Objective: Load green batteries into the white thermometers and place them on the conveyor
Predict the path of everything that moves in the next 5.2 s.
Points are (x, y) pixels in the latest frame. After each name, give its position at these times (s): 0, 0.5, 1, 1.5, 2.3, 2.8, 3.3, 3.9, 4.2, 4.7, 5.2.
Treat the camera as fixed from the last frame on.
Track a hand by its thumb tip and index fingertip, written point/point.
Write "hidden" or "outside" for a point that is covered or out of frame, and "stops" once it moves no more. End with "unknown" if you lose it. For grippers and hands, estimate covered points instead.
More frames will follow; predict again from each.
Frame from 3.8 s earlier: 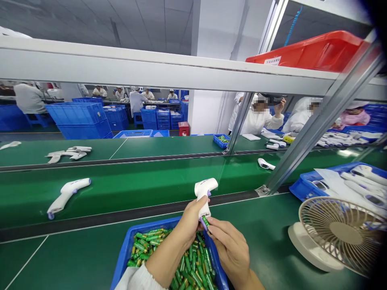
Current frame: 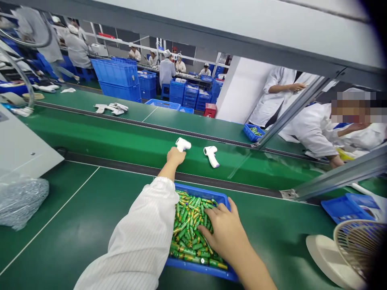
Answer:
white thermometer with purple trim: (182, 147) (239, 157) (256, 174) (254, 176) (251, 175) (260, 185) (255, 186) (222, 156) (244, 158) (291, 163) (291, 163)
pair of green batteries: hidden (229, 204) (244, 204) (242, 203) (239, 201) (246, 209) hidden hidden hidden hidden hidden
left hand: (188, 154)/(182, 151) (220, 162)/(226, 172) (237, 178)/(242, 189) (238, 176)/(241, 187) (238, 179)/(240, 184) (253, 190)/(248, 198) (249, 190)/(246, 199) (218, 167)/(212, 159) unknown
right hand: (200, 224)/(205, 218) (228, 208)/(230, 202) (246, 213)/(252, 209) (237, 211)/(237, 194) (241, 210)/(244, 204) (266, 227)/(266, 210) (250, 209)/(249, 205) (222, 205)/(223, 196) (222, 203)/(220, 196) (228, 200)/(224, 194) (231, 198)/(225, 194)

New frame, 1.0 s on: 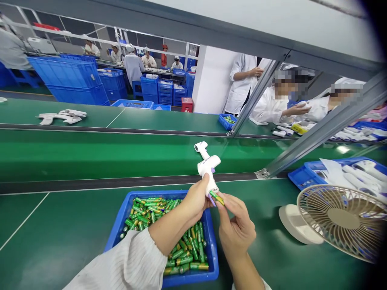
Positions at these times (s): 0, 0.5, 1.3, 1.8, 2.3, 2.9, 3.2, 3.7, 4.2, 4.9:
white thermometer with purple trim: (209, 172) (206, 175) (210, 172) (223, 180) (219, 182) (188, 152) (211, 151) (263, 146) stops
left hand: (209, 172)/(216, 181) (209, 170)/(214, 180) (210, 173)/(214, 177) (223, 181)/(221, 189) (220, 182)/(219, 191) (192, 164)/(186, 155) unknown
right hand: (220, 206)/(223, 202) (212, 206)/(208, 190) (215, 204)/(217, 198) (235, 218)/(236, 199) (223, 201)/(221, 198) (199, 203)/(201, 191) (199, 199)/(198, 192) (204, 195)/(201, 190) (207, 192)/(202, 189) (207, 192)/(204, 189)

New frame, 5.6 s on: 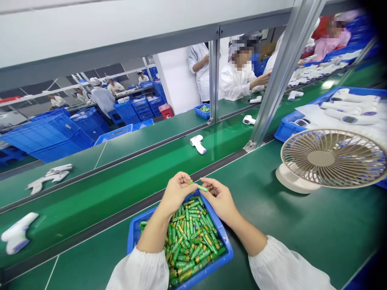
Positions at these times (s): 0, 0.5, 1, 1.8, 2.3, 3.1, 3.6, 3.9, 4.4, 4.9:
white thermometer with purple trim: (18, 233) (18, 233) (18, 233) (18, 233) (55, 200) (187, 171) (191, 171) (197, 174) (203, 177) (208, 175)
pair of green batteries: (200, 187) (204, 184) (204, 184) (206, 183) (203, 186) (197, 194) (199, 195) (200, 195) (205, 192) hidden
left hand: (198, 185)/(189, 181) (203, 186)/(204, 182) (203, 187)/(204, 184) (151, 176)/(150, 172) (81, 184)/(86, 187) (187, 170)/(198, 173) (192, 170)/(199, 174) (194, 173)/(202, 180) (197, 176)/(205, 181) (201, 178)/(206, 185)
right hand: (201, 190)/(199, 181) (204, 185)/(201, 180) (204, 186)/(200, 178) (209, 185)/(211, 182) unknown

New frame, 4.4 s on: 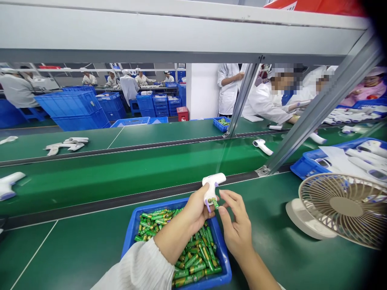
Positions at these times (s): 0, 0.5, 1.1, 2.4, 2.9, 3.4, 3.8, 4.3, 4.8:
white thermometer with purple trim: (212, 187) (216, 186) (175, 163) (212, 156) stops
white thermometer with purple trim: (8, 184) (8, 184) (8, 184) (8, 184) (8, 184) (75, 164) (193, 167) (221, 171) (230, 175)
left hand: (209, 184)/(217, 192) (213, 187)/(217, 195) (179, 170)/(179, 166) (172, 168)/(172, 167) (135, 160)/(136, 158) (100, 168)/(92, 167) (188, 167)/(196, 170) (200, 177)/(209, 181) (200, 176)/(208, 181)
right hand: (222, 207)/(219, 193) (219, 206)/(217, 201) (210, 210)/(205, 205) (175, 228)/(171, 224) unknown

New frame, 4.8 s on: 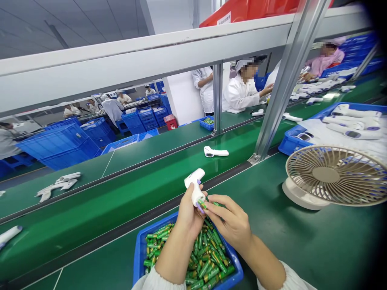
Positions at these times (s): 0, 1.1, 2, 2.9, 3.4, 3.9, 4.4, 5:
white thermometer with purple trim: (195, 185) (199, 184) (197, 186) (159, 189) (215, 161) stops
pair of green batteries: (204, 205) (220, 198) hidden hidden hidden hidden hidden hidden
left hand: (193, 183)/(202, 185) (200, 183)/(206, 185) (199, 188)/(204, 194) (168, 186)/(164, 183) (156, 189)/(155, 187) (140, 191)/(138, 189) (145, 190)/(142, 188) (147, 188)/(145, 187)
right hand: (211, 210)/(204, 204) (216, 197)/(213, 194) (207, 202)/(207, 204) (198, 216)/(191, 213) (185, 228)/(185, 232) (174, 234)/(174, 237) (170, 232)/(172, 233) (218, 188)/(215, 190)

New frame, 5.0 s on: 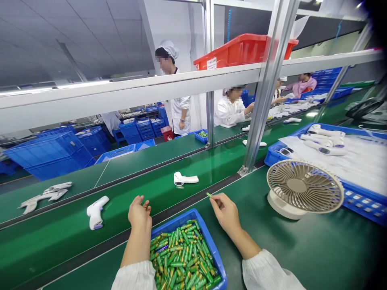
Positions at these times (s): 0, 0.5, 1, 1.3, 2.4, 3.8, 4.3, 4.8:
white thermometer with purple trim: (96, 211) (115, 196) (132, 185) (159, 182) (175, 186) (164, 193) (172, 190) (179, 187)
green battery: (209, 195) (220, 184) (221, 190) stops
green battery: hidden hidden hidden hidden (190, 210) (173, 200) (184, 203) hidden
left hand: (142, 198)/(139, 197) (121, 198)/(115, 198) (138, 182)/(134, 184) (160, 183)/(164, 183) (180, 186)/(187, 189) (168, 190)/(173, 191) (176, 188)/(183, 190) (185, 188)/(190, 192)
right hand: (208, 197)/(206, 199) (223, 191)/(221, 187) (221, 194)/(224, 186) (215, 197)/(213, 194) (193, 216)/(188, 211) (188, 230)/(186, 235) (198, 214)/(197, 206) (201, 217)/(195, 210)

